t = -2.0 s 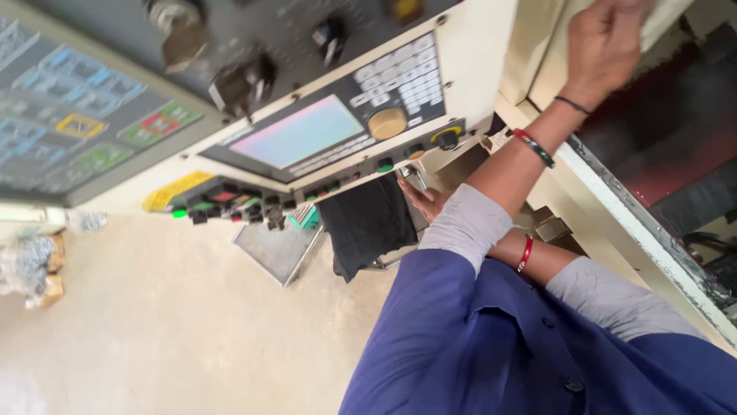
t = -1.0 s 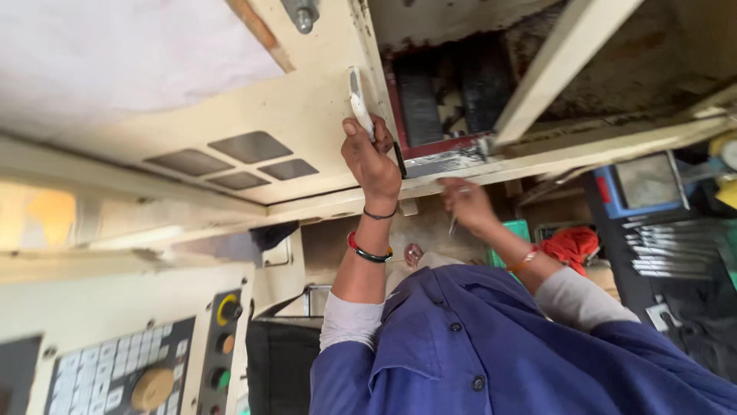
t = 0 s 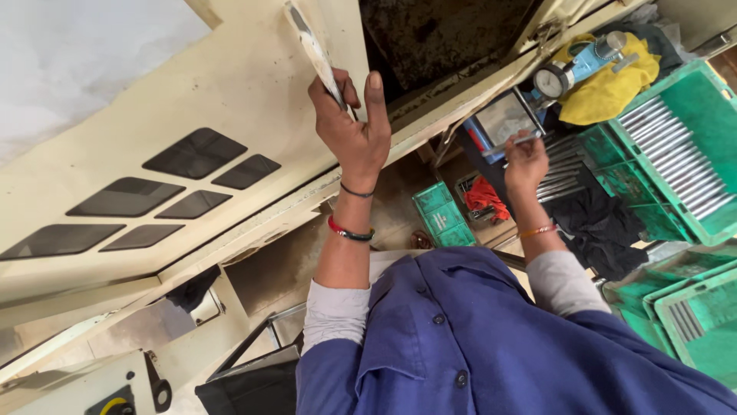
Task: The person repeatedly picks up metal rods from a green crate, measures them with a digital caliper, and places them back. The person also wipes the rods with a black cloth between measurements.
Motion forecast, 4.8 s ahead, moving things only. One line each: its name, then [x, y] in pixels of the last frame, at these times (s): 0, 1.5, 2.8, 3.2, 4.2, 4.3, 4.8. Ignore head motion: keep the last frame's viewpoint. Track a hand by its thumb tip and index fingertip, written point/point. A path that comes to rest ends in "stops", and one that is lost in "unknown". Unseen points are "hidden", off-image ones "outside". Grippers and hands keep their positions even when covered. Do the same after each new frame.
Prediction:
cream sliding machine door: [196, 121] [230, 56] stops
shiny metal rod: [512, 143] [534, 104] [541, 89] [537, 96] [719, 137] [715, 138] [702, 148]
left hand: [374, 73]/[346, 73] [407, 28]/[381, 34] [409, 13]/[384, 21] [403, 26]/[380, 36] [380, 10]/[353, 29] stops
right hand: [509, 139]/[519, 129] [513, 116]/[519, 111] [523, 98]/[530, 92] [517, 103]/[528, 95] [699, 130]/[716, 140] [689, 133]/[702, 145] [667, 141]/[693, 154]

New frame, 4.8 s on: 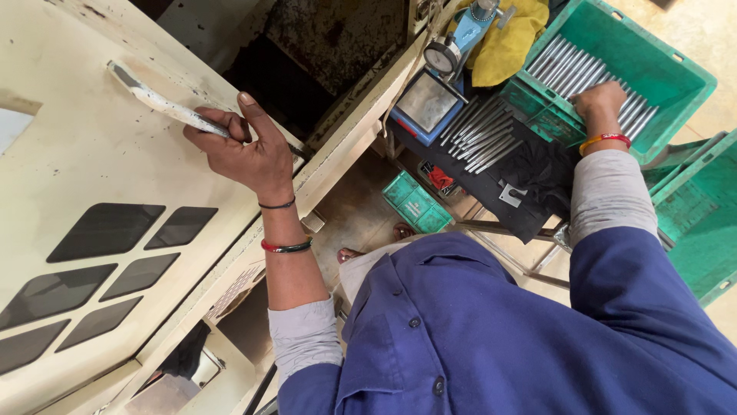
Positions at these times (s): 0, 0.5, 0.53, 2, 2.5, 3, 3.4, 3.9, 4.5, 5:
shiny metal rod: [592, 90] [599, 85] [599, 86] [378, 221] [394, 193] [346, 154] [350, 154] [363, 128] [384, 128] [385, 164]
square metal snap gauge: [512, 195] [512, 195] [512, 195] [519, 174] [483, 159] [374, 152] [385, 161] [401, 138] [392, 142] [387, 166]
U-shaped metal snap gauge: hidden hidden hidden hidden [487, 171] [393, 133] [405, 139] [420, 146] [422, 143] [423, 166]
left hand: [240, 94]/[226, 114] [265, 97]/[229, 103] [269, 102]/[225, 103] [372, 198]/[377, 206] [403, 177]/[393, 176] [362, 141]/[357, 142] [369, 144]/[362, 152] [372, 143]/[358, 121] [379, 144]/[370, 129] [382, 167]/[370, 153]
right hand: [562, 92]/[587, 97] [574, 92]/[595, 95] [580, 91]/[597, 94] [509, 188]/[532, 156] [475, 167]/[472, 161] [388, 142]/[382, 133] [376, 146]/[366, 156] [386, 110]/[384, 127] [390, 112]/[390, 134] [382, 141]/[389, 159]

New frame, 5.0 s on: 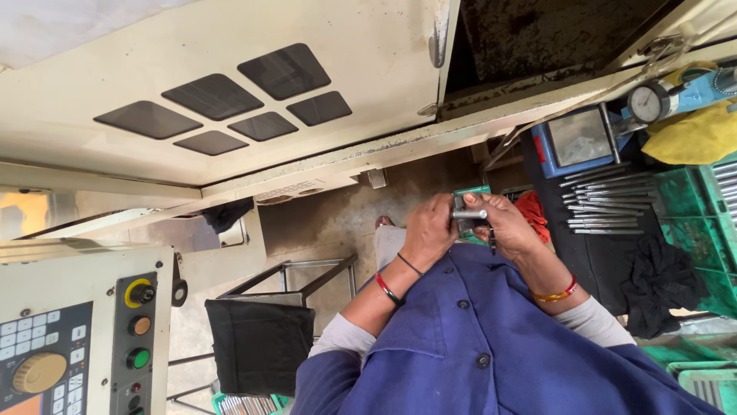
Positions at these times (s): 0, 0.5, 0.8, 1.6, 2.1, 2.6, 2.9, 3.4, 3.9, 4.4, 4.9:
shiny metal rod: [461, 214] [446, 236] [452, 218] [466, 237] [435, 227] [442, 215] [386, 193] [436, 203] [456, 202] [454, 208] [453, 221]
square metal snap gauge: [461, 211] [448, 222] [449, 211] [460, 220] [495, 190] [469, 199] [475, 205] hidden hidden hidden hidden
U-shaped metal snap gauge: [491, 236] hidden hidden hidden [491, 204] [482, 189] [434, 195] [456, 198] [460, 205] [457, 209] [454, 221]
left hand: [456, 214]/[455, 199] [453, 240]/[448, 230] [453, 236]/[440, 232] [481, 246]/[454, 251] [454, 228]/[433, 237] [441, 217]/[443, 206] [420, 198]/[402, 204] [442, 210]/[433, 206] [446, 212]/[445, 195] [445, 216]/[441, 206] [448, 228]/[443, 221]
right hand: [471, 194]/[467, 211] [444, 217]/[451, 236] [454, 193]/[451, 215] [447, 205]/[455, 219] [486, 163]/[493, 184] [482, 179]/[474, 187] [474, 184]/[475, 172] [464, 172]/[453, 193] [463, 173]/[454, 199] [458, 180]/[455, 210] [450, 192]/[442, 221]

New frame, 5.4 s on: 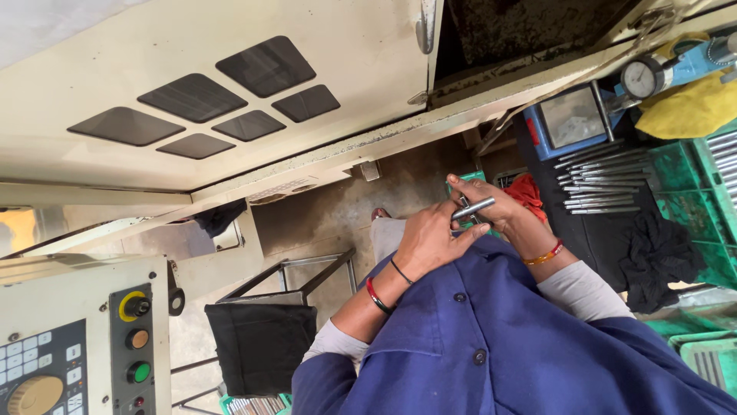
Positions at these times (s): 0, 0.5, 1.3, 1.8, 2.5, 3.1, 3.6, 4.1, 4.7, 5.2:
shiny metal rod: [466, 211] [456, 227] [439, 220] [474, 194] outside outside hidden hidden hidden hidden
U-shaped metal snap gauge: [466, 207] [453, 218] [557, 235] [655, 240] stops
black wiping cloth: [661, 256] [661, 256] [661, 256] [661, 256] [661, 256] [661, 256] [661, 256] [661, 256] [661, 256] [720, 194]
left hand: [487, 230]/[459, 217] [472, 239]/[451, 234] [448, 221]/[438, 229] [480, 207]/[475, 197] [435, 77]/[378, 36] [442, 40]/[414, 47] outside/[457, 10] outside/[443, 9] [496, 13]/[456, 10] [494, 132]/[442, 94]
right hand: [451, 176]/[467, 204] [440, 202]/[443, 221] [567, 214]/[559, 221] [504, 206]/[499, 189] outside [718, 199]/[727, 204] outside outside [647, 230]/[696, 232] [673, 216]/[679, 218]

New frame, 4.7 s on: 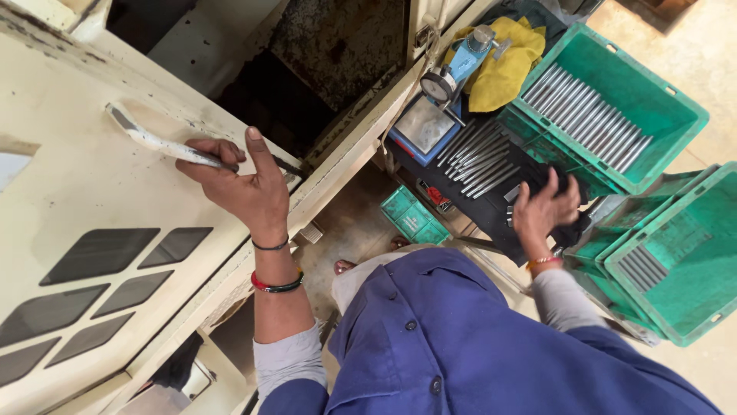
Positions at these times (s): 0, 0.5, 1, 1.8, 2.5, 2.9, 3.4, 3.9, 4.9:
black wiping cloth: [562, 202] [514, 147] [348, 214] [383, 183] [372, 214] [363, 203] [368, 205] [383, 207] [503, 173]
left hand: [251, 126]/[216, 140] [328, 197]/[274, 185] [364, 232]/[368, 210] [292, 250]/[312, 205] [363, 216]/[357, 211] [337, 205]/[344, 198] [344, 218]/[376, 183] [450, 247]/[411, 198] [231, 132]/[194, 126]
right hand: [523, 184]/[554, 169] [525, 170]/[531, 168] [354, 237]/[356, 207] [390, 176]/[370, 170] [373, 236]/[351, 219] [368, 240]/[346, 217] [369, 218]/[364, 176] [388, 191]/[383, 186] [497, 156]/[528, 154]

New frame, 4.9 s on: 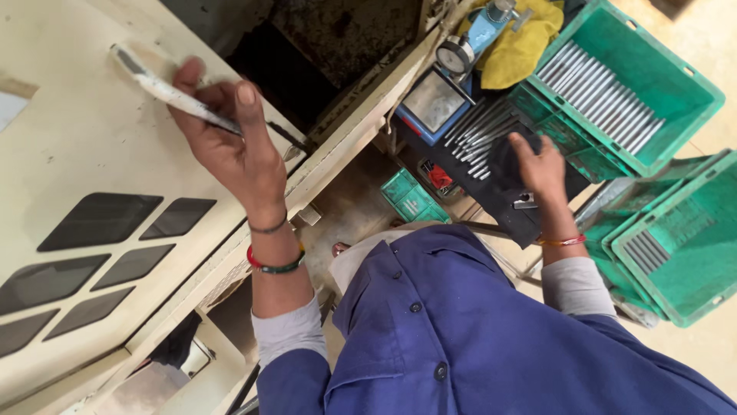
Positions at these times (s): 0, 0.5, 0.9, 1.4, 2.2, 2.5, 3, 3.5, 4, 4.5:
shiny metal rod: [502, 164] [502, 164] [502, 164] [502, 164] [504, 169] [503, 171] [491, 184] [475, 180] [456, 192] [426, 218]
black wiping cloth: [515, 156] [547, 166] [558, 173] [573, 174] [574, 182] stops
left hand: [241, 90]/[198, 83] [243, 75]/[233, 108] [255, 78]/[248, 114] [259, 85]/[249, 115] [273, 98]/[264, 124] [272, 95]/[263, 119] [274, 95]/[265, 118] [306, 106]/[293, 130] [310, 107]/[299, 129] [331, 109]/[315, 115]
right hand: [513, 136]/[544, 135] [540, 176]/[556, 163] [521, 186]/[523, 169] [550, 176]/[547, 166] [488, 179]/[529, 158] [490, 176]/[530, 159] [495, 177]/[506, 175] [477, 172]/[473, 173] [458, 183]/[447, 181] [431, 208]/[413, 210]

